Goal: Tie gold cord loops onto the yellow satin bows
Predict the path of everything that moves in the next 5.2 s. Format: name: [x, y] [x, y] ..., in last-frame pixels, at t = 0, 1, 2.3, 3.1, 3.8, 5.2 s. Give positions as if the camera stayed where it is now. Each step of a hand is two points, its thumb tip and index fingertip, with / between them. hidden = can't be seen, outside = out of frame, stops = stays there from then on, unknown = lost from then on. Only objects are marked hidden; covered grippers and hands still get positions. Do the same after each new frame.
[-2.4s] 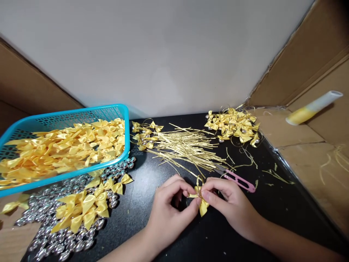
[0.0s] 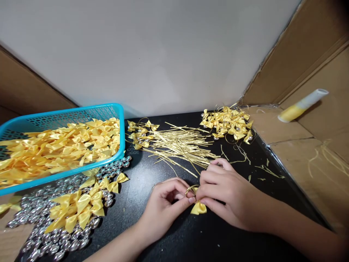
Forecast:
yellow satin bow with gold cord and bell: [198, 206] [197, 204] [191, 185] [193, 187] [194, 186] [192, 198]
left hand: [196, 198]/[194, 203] [196, 197]/[193, 204] [192, 192]/[185, 195] [190, 187]/[185, 193] stops
right hand: [201, 197]/[201, 204] [203, 196]/[205, 201] [196, 188]/[198, 195] [196, 189]/[198, 195] [197, 189]/[196, 195] [195, 202]/[198, 207]

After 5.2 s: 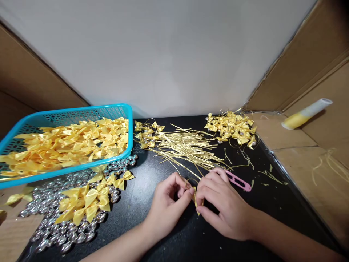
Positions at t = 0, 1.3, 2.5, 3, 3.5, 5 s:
yellow satin bow with gold cord and bell: [196, 198] [196, 192] [197, 196] [198, 196] [195, 190] [195, 197]
right hand: [198, 203]/[201, 207] [197, 194]/[198, 195] [206, 200]/[203, 209] [214, 210]/[213, 215] [199, 193]/[198, 196] [225, 244]/[246, 248]

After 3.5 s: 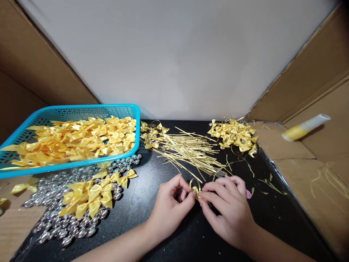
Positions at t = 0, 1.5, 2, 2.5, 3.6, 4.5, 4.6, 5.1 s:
yellow satin bow with gold cord and bell: [197, 193] [198, 199] [197, 205] [201, 208] [206, 205] [207, 210] [206, 211] [214, 219]
left hand: [195, 192]/[189, 197] [194, 192]/[188, 195] [196, 195]/[184, 190] [197, 201]/[203, 207] [200, 203]/[203, 208] [200, 206]/[201, 212] [201, 207]/[202, 213] [205, 216]/[208, 217]
right hand: [201, 196]/[200, 199] [229, 243]/[249, 248] [232, 222]/[234, 232] unknown

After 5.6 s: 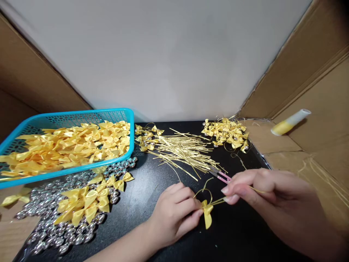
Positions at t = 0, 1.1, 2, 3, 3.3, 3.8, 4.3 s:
yellow satin bow with gold cord and bell: [207, 211] [198, 203] [197, 205] [199, 203] [199, 203] [197, 207] [197, 203]
left hand: [200, 210]/[203, 212] [197, 206]/[196, 213] [193, 198]/[192, 210] [189, 194]/[193, 201] [192, 197]/[192, 208] [191, 199]/[190, 209] [194, 201]/[193, 211]
right hand: [235, 186]/[271, 213] [202, 202]/[202, 207] [205, 198]/[200, 206] [208, 195]/[203, 204] [208, 194]/[203, 203] [206, 203]/[200, 211] [203, 202]/[205, 209]

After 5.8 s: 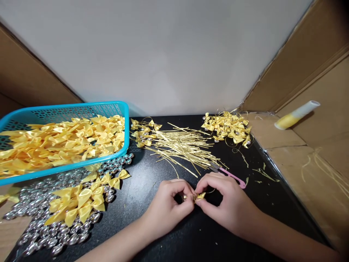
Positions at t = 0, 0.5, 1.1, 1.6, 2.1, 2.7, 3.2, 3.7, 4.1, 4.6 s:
yellow satin bow with gold cord and bell: [199, 196] [194, 197] [198, 195] [197, 195] [196, 200] [198, 206] [199, 201] [195, 192] [199, 195] [199, 197]
right hand: [200, 196]/[198, 199] [200, 192]/[198, 201] [206, 186]/[203, 195] [217, 172]/[215, 179] [228, 217]/[223, 209] [214, 192]/[203, 193] [202, 196]/[199, 200] [202, 194]/[200, 200] [210, 194]/[209, 203] [224, 215]/[239, 228]

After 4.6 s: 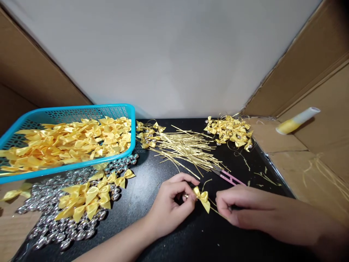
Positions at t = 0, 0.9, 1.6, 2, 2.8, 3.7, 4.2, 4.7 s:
yellow satin bow with gold cord and bell: [202, 197] [199, 197] [199, 201] [200, 207] stops
right hand: [227, 215]/[241, 228] [213, 223]/[242, 246] [201, 196]/[200, 202] stops

